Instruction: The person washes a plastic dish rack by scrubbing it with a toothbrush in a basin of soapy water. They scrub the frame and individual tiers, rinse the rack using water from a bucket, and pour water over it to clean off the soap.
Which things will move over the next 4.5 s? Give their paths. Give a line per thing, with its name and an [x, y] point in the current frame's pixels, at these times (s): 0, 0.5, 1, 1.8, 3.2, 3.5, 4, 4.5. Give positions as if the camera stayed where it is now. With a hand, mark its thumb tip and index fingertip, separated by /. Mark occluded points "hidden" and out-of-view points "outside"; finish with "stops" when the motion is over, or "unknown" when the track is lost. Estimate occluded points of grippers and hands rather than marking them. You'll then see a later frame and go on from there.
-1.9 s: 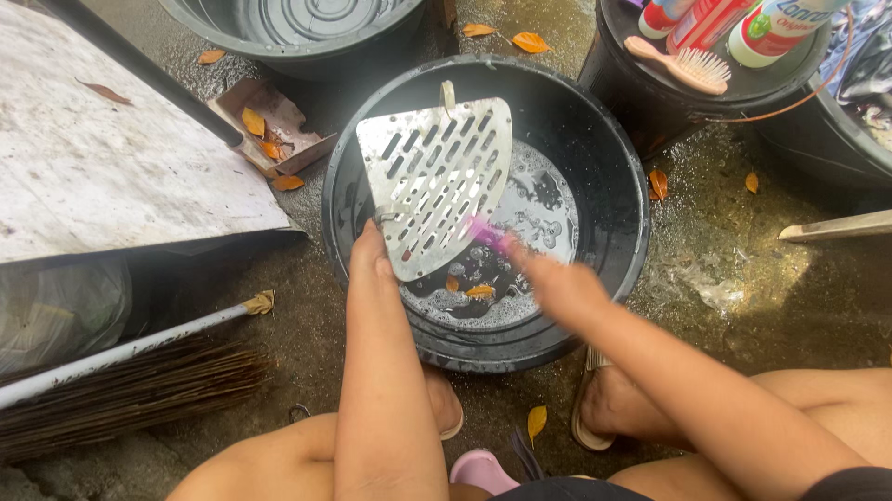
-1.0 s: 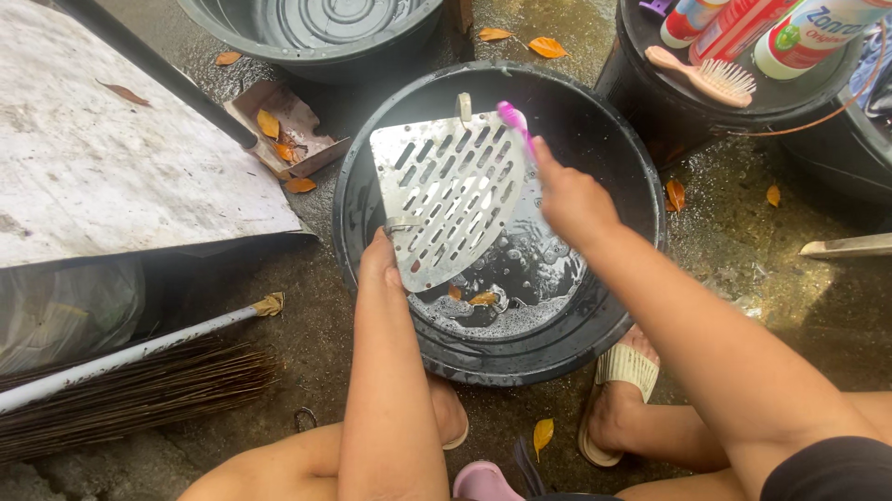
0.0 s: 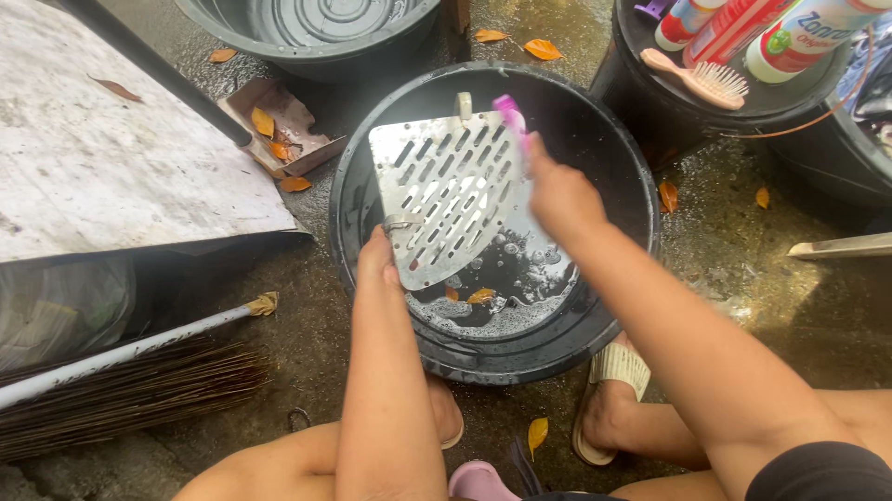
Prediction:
slotted metal two-tier corner rack: [446, 192] [450, 192] [450, 191] [457, 190] [454, 191] [456, 190] [465, 188] [468, 185]
pink and white toothbrush: [524, 136] [492, 152] [444, 173] [418, 175] [444, 180] [442, 161] [382, 124] [457, 229]
right hand: [542, 176]/[531, 129] [509, 194]/[496, 147] [491, 217]/[440, 165] [476, 204]/[424, 166] [489, 229]/[457, 174] [484, 206]/[451, 154] [401, 160]/[417, 162] [491, 258]/[463, 218]

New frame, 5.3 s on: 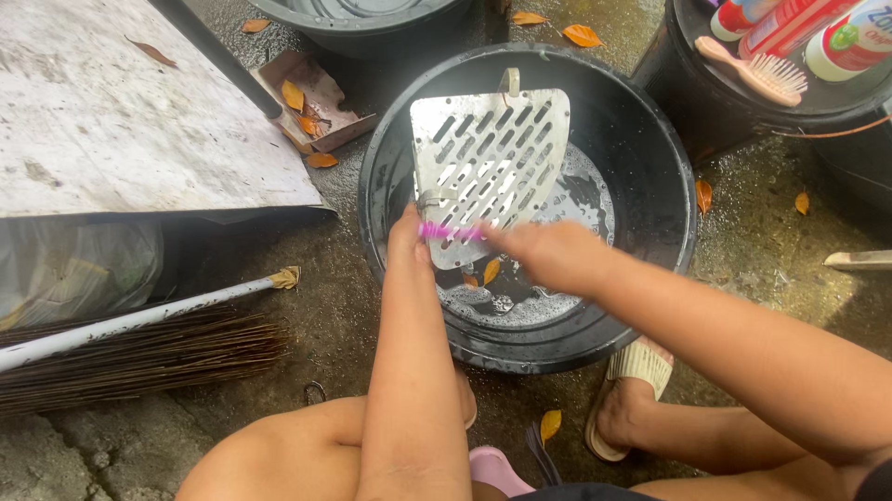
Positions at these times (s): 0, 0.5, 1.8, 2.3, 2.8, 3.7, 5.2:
slotted metal two-tier corner rack: [485, 168] [475, 173] [469, 175] [472, 166] [462, 194] [457, 201] [485, 163]
pink and white toothbrush: [474, 232] [504, 231] [575, 198] [581, 237] [500, 270] [597, 253] [671, 55]
left hand: [413, 199]/[431, 188] [415, 203]/[431, 194] [405, 208]/[430, 202] [401, 188]/[426, 180] [406, 211]/[432, 202] [408, 211]/[427, 204] [417, 120]/[416, 122]
right hand: [529, 267]/[479, 223] [545, 264]/[509, 224] [592, 231]/[587, 193] [565, 241]/[572, 256] [500, 244]/[482, 249] [561, 254]/[559, 254] [619, 64]/[621, 77]

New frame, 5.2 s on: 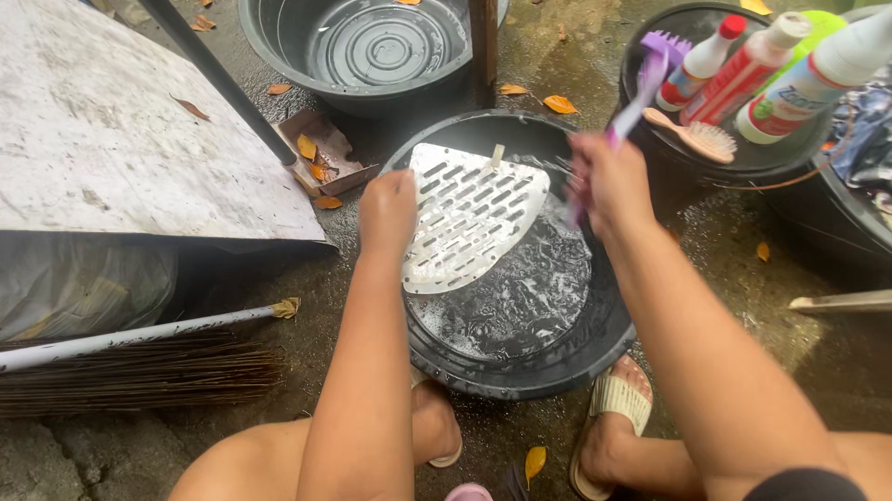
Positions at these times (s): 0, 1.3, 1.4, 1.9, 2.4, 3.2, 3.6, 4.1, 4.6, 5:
slotted metal two-tier corner rack: [468, 213] [463, 207] [468, 211] [462, 207] [461, 201] [476, 207] [476, 210] [478, 210] [481, 223] [453, 240]
pink and white toothbrush: [617, 132] [591, 232] [579, 281] [536, 263] [507, 151] [515, 243] [557, 201] [557, 160] [598, 179] [529, 256]
left hand: [410, 176]/[410, 177] [502, 211]/[459, 173] [502, 217]/[466, 177] [464, 214]/[433, 182] [458, 247]/[452, 225] [411, 243]/[409, 244] [408, 246]/[406, 247] [406, 245]/[404, 247] [392, 243]/[407, 249] [389, 240]/[374, 241]
right hand: [576, 138]/[580, 148] [573, 223]/[566, 236] [567, 271]/[560, 280] [525, 251]/[528, 263] [486, 162]/[479, 181] [534, 285]/[512, 239] [564, 242]/[558, 200] [576, 202]/[558, 163] [599, 202]/[598, 183] [517, 286]/[519, 281]

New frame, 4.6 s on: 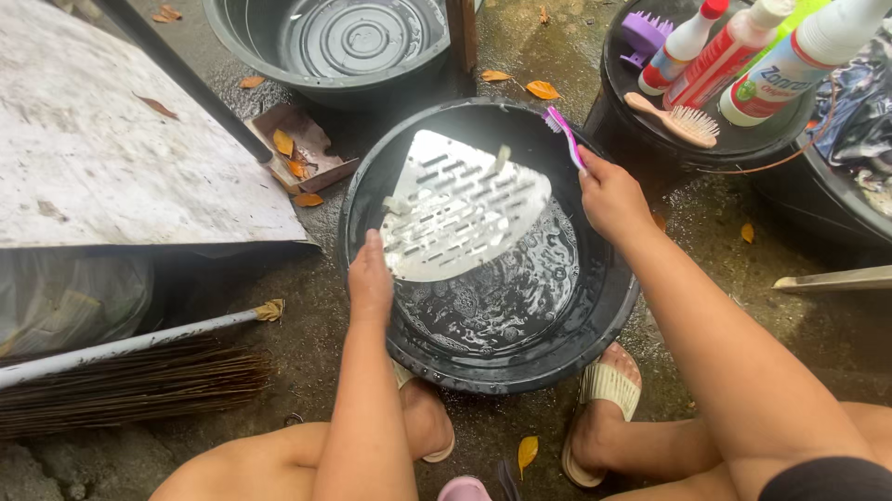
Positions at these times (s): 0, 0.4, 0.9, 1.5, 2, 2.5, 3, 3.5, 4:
slotted metal two-tier corner rack: [460, 205] [432, 223] [424, 230] [428, 231] [421, 229] [405, 222] stops
pink and white toothbrush: [574, 150] [510, 234] [523, 242] [513, 245] [516, 243] [481, 250] [447, 254] [457, 260] [458, 267]
left hand: [371, 231]/[387, 236] [365, 227]/[351, 230] [455, 236]/[464, 238] [459, 243]/[468, 251] [453, 247]/[462, 254] [416, 235]/[423, 238] [402, 241]/[412, 246] stops
right hand: [577, 174]/[575, 155] [501, 265]/[502, 260] [525, 258]/[517, 257] [518, 232]/[520, 253] [519, 221]/[525, 243] [487, 236]/[487, 262] [464, 236]/[461, 265] [470, 246]/[466, 267] [465, 253]/[456, 275]

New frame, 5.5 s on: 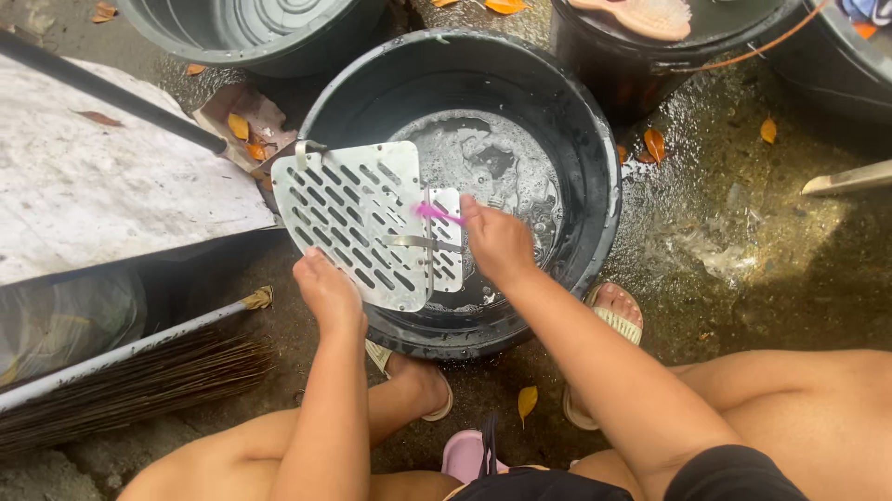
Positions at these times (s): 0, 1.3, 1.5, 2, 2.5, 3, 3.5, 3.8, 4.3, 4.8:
slotted metal two-tier corner rack: [358, 218] [374, 223] [368, 221] [366, 215] [374, 211] [372, 212] [369, 220] [388, 221] [398, 225] [399, 224]
pink and white toothbrush: [463, 221] [493, 218] [503, 216] [496, 249] [492, 241] [489, 257] [503, 252] [496, 170] [481, 146] [471, 133]
left hand: [309, 250]/[324, 252] [319, 251]/[329, 258] [316, 247]/[326, 255] [316, 244]/[329, 250] [327, 243]/[340, 250] [325, 244]/[342, 251] [325, 247]/[339, 253] [332, 245]/[345, 254] [340, 246]/[350, 250] [338, 245]/[351, 247]
right hand: [464, 205]/[466, 230] [485, 197]/[508, 220] [491, 199]/[503, 220] [485, 249]/[506, 258] [475, 249]/[501, 251] [463, 255]/[501, 276] [489, 233]/[516, 249] [470, 156]/[506, 181] [448, 150]/[492, 155] [443, 137]/[488, 148]

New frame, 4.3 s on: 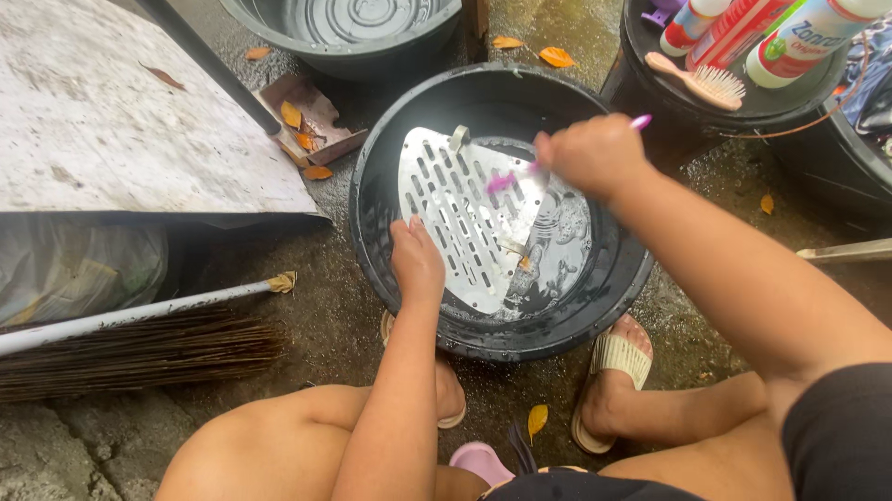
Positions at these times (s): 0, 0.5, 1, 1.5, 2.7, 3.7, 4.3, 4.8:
slotted metal two-tier corner rack: [470, 212] [475, 210] [474, 209] [478, 215] [479, 211] [477, 205] [478, 203] [489, 189]
pink and white toothbrush: [564, 154] [561, 141] [549, 184] [542, 197] [602, 192] [575, 287] [577, 254] [645, 194]
left hand: [416, 219]/[418, 227] [418, 217]/[422, 223] [422, 215]/[425, 221] [427, 214]/[429, 222] [420, 217]/[424, 226] [420, 213]/[422, 224] [425, 221]/[434, 225] [540, 200]/[527, 184]
right hand: [537, 152]/[570, 164] [536, 140]/[571, 157] [522, 165]/[557, 181] [530, 180]/[558, 184] [572, 191]/[600, 204] [576, 265]/[593, 274] [560, 263]/[583, 270] [600, 196]/[603, 190]

